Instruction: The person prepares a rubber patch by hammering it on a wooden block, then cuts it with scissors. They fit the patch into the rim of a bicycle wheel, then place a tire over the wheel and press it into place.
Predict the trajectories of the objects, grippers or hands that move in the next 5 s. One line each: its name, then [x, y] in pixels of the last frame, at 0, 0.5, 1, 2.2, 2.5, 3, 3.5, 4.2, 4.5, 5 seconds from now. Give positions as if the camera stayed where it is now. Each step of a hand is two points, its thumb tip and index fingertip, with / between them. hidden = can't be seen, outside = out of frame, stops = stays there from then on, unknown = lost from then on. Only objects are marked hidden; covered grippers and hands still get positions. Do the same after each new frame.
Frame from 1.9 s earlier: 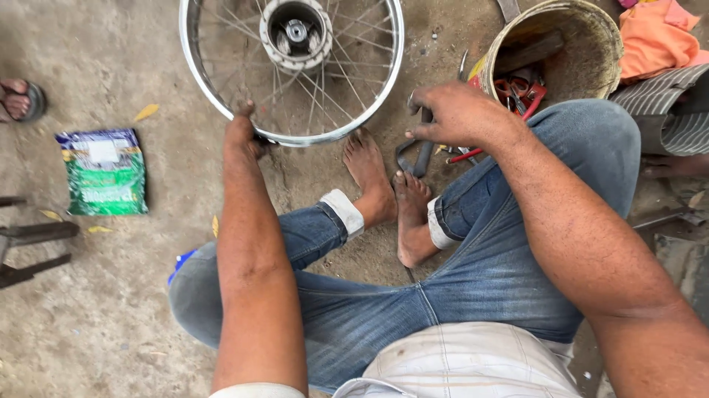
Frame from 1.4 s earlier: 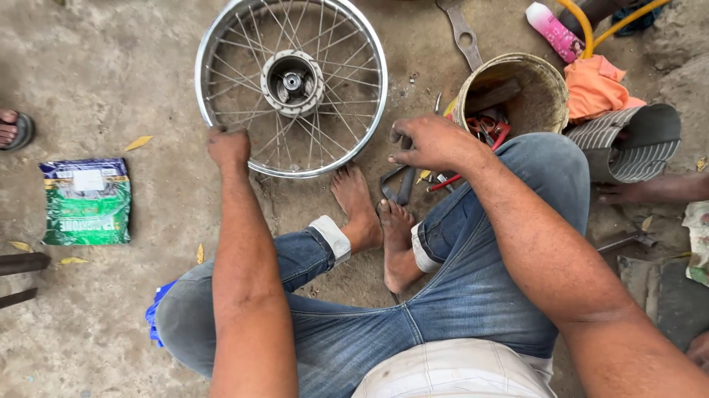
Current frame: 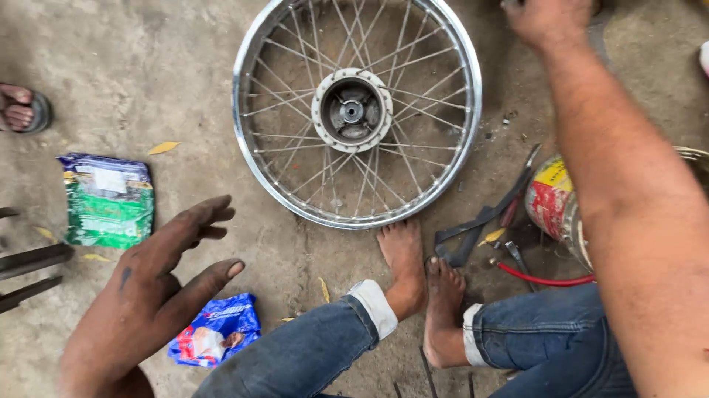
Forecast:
black treaded tire: hidden outside hidden outside outside [682, 220] [605, 186] [533, 164] [602, 260] [511, 191]
left hand: [237, 273]/[223, 202] [212, 254]/[189, 194] [268, 236]/[238, 163] unknown

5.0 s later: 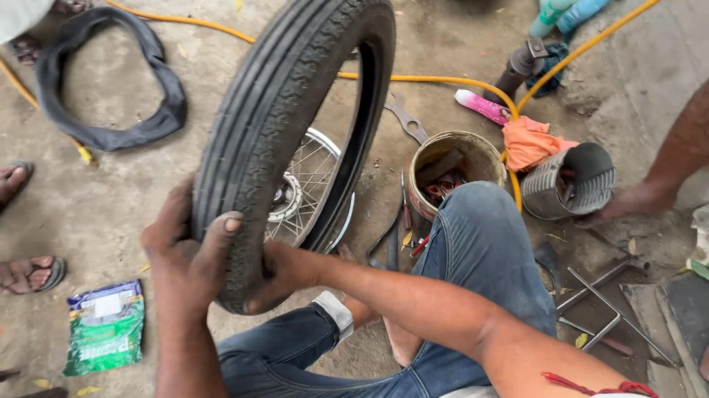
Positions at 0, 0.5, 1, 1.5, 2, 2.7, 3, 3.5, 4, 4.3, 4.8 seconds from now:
black treaded tire: [295, 149] [299, 152] [313, 152] [303, 152] [293, 155] [293, 140] [305, 138] [307, 130] [287, 138] [306, 135] [294, 140]
left hand: [239, 213]/[208, 171] [253, 209]/[215, 166] [270, 223]/[224, 175] [259, 212]/[219, 171] [244, 212]/[204, 172] [262, 215]/[207, 170] [269, 216]/[212, 169] [268, 216]/[217, 171] [256, 212]/[206, 169] [260, 211]/[204, 164] [252, 205]/[187, 158]
right hand: [256, 301]/[241, 272] [270, 319]/[264, 293] [260, 309]/[256, 287] [263, 284]/[257, 270] [278, 251]/[254, 231] [269, 264]/[258, 241] [283, 309]/[261, 265] [274, 305]/[257, 271] [276, 253]/[257, 220] [287, 308]/[265, 277] [260, 301]/[246, 270]

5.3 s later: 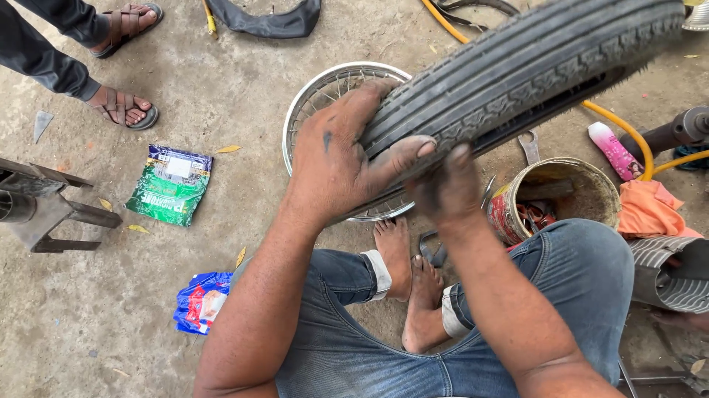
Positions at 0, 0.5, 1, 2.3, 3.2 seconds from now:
black treaded tire: [493, 105] [498, 99] [477, 104] [464, 100] [413, 143]
left hand: [426, 152]/[389, 87] [440, 140]/[398, 90] [416, 133]/[375, 86] [412, 134]/[372, 86] [396, 129]/[363, 121]
right hand: [429, 161]/[408, 144] [340, 232]/[338, 182] [327, 248]/[323, 217] [331, 248]/[326, 212] [364, 206]/[354, 172]

